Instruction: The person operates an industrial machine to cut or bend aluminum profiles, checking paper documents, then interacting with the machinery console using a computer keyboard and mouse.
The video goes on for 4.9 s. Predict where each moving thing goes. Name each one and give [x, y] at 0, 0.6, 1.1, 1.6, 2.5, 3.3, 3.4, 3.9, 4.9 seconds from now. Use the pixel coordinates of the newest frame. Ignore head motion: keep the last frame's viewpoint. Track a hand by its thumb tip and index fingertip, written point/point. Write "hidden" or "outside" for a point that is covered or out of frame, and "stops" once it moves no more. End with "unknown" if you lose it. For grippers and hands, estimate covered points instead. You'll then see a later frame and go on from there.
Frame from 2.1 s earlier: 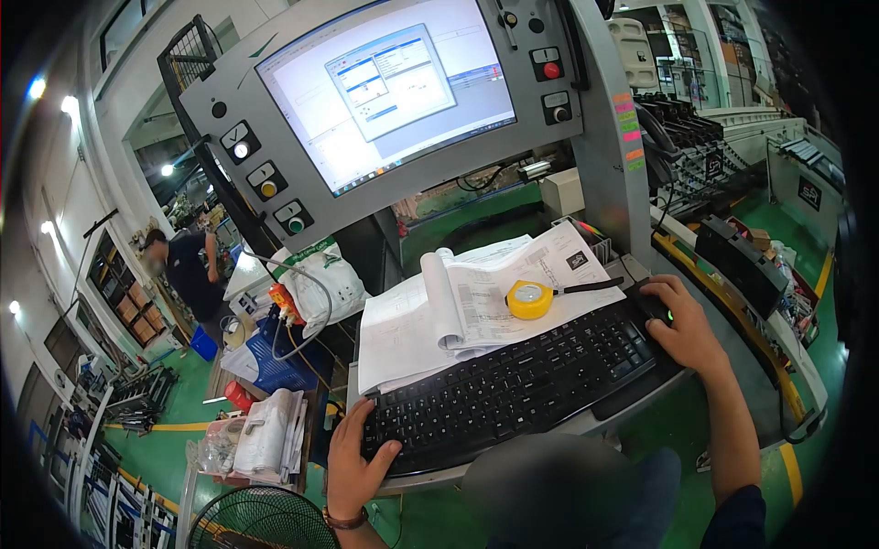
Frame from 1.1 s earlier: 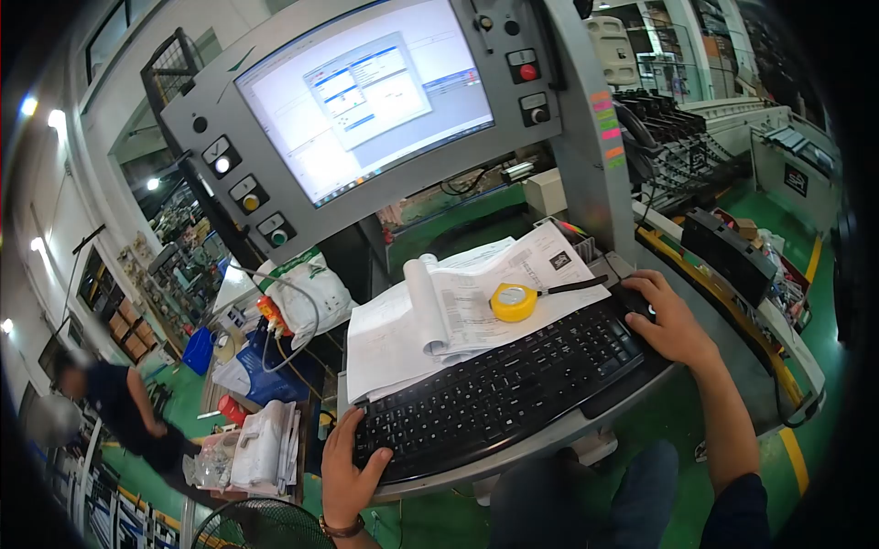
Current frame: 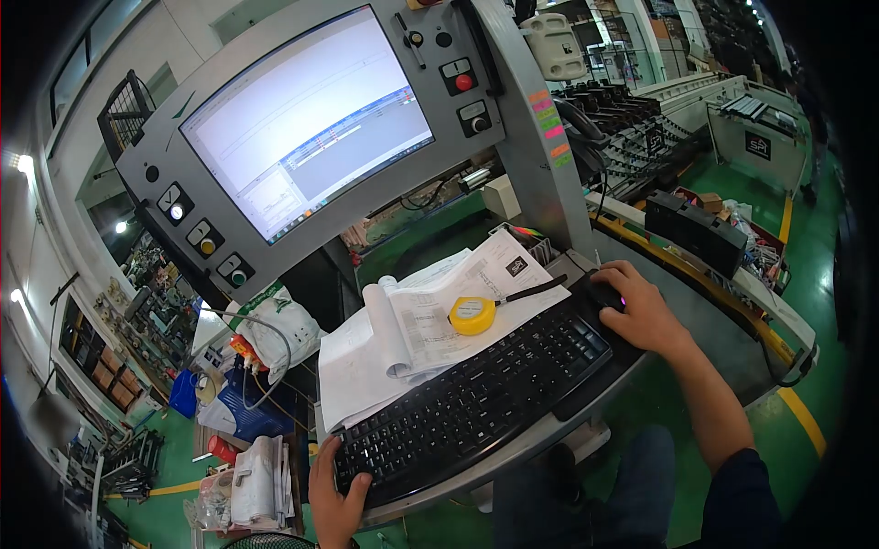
left hand: [365, 475]/[334, 443] [366, 473]/[334, 442] [366, 473]/[334, 442] [366, 473]/[335, 441] [366, 474]/[335, 442] [369, 474]/[334, 442] [369, 474]/[334, 442] [368, 473]/[334, 442] [556, 430]/[532, 383]

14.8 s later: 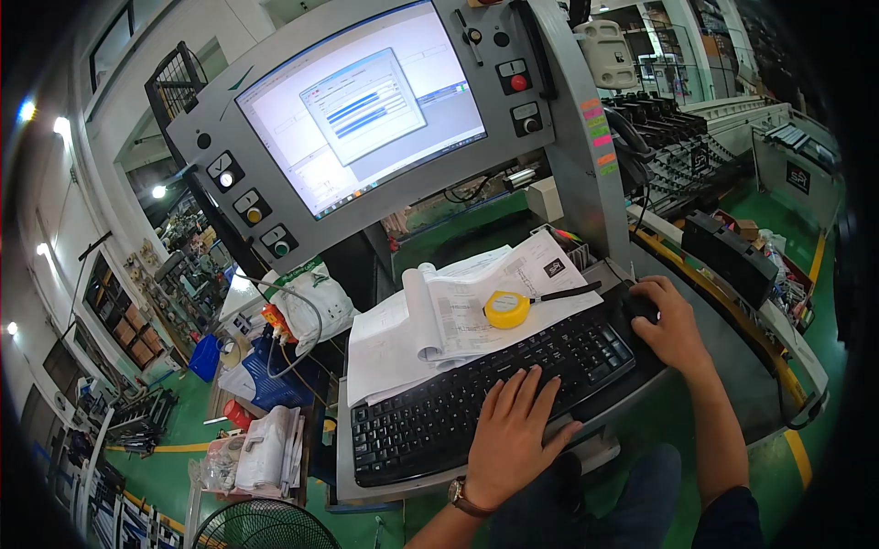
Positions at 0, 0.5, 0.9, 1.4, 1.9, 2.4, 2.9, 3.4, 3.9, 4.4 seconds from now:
right hand: [641, 321]/[637, 292] [642, 320]/[637, 291] [636, 325]/[634, 293] [636, 325]/[632, 295] [631, 325]/[630, 293] [622, 345]/[618, 332] [604, 381]/[605, 349] [600, 377]/[591, 363] [600, 377]/[592, 368] [608, 358]/[601, 350]

